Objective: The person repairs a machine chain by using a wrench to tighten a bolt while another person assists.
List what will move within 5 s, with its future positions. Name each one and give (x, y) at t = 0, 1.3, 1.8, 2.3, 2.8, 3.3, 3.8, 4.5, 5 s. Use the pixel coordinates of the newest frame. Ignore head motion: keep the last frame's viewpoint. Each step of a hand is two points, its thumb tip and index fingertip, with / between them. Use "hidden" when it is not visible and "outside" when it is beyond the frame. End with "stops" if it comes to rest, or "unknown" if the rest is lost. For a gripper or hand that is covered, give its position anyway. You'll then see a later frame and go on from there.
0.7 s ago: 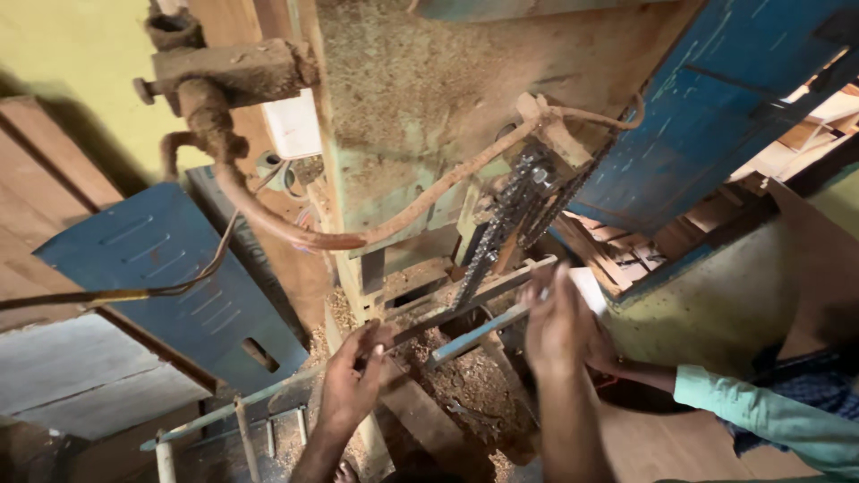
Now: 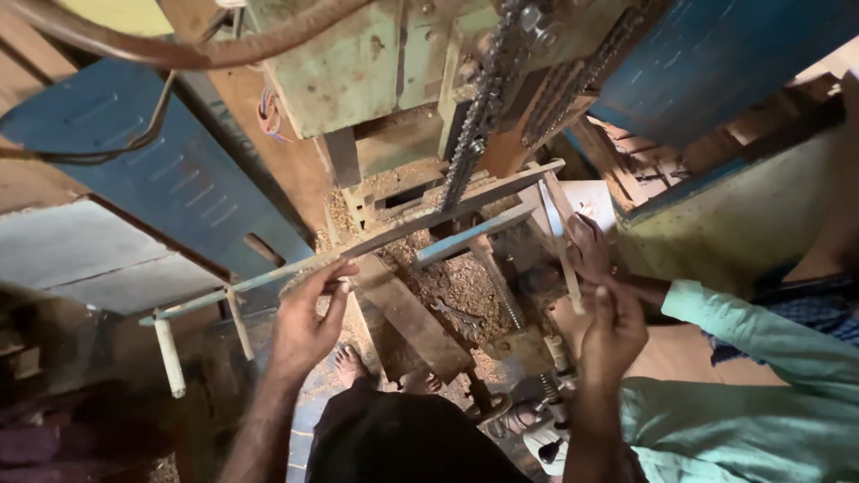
dark metal cutting chain: (481, 105) (481, 105) (482, 99) (483, 99) (480, 108) (484, 116) (480, 121) (480, 134) (481, 131)
left hand: (349, 287)/(348, 258) (435, 201)/(420, 179) (439, 191)/(420, 187) (446, 187)/(422, 184) (436, 208)/(419, 210) (442, 210)/(430, 206) (441, 213)/(433, 195) (452, 239)/(437, 212) (436, 240)/(429, 215)
right hand: (601, 290)/(603, 279) (497, 216)/(512, 187) (520, 79)/(517, 97) (515, 89)/(508, 99) (515, 80)/(520, 65) (513, 144)/(505, 133) (485, 160)/(487, 144) (468, 207)/(470, 192) (490, 183)/(489, 167)

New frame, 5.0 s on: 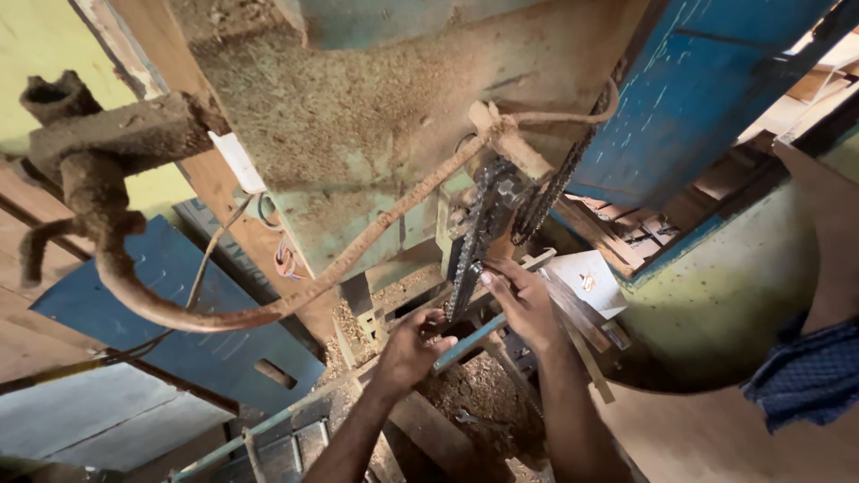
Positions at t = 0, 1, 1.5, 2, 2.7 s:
left hand: (450, 346)/(439, 320) (450, 335)/(445, 311) (447, 338)/(444, 317) (446, 340)/(445, 320) (426, 325)/(427, 312)
right hand: (491, 282)/(488, 267) (472, 310)/(473, 299) (488, 298)/(484, 287) (481, 292)/(478, 282) (470, 311)/(464, 302)

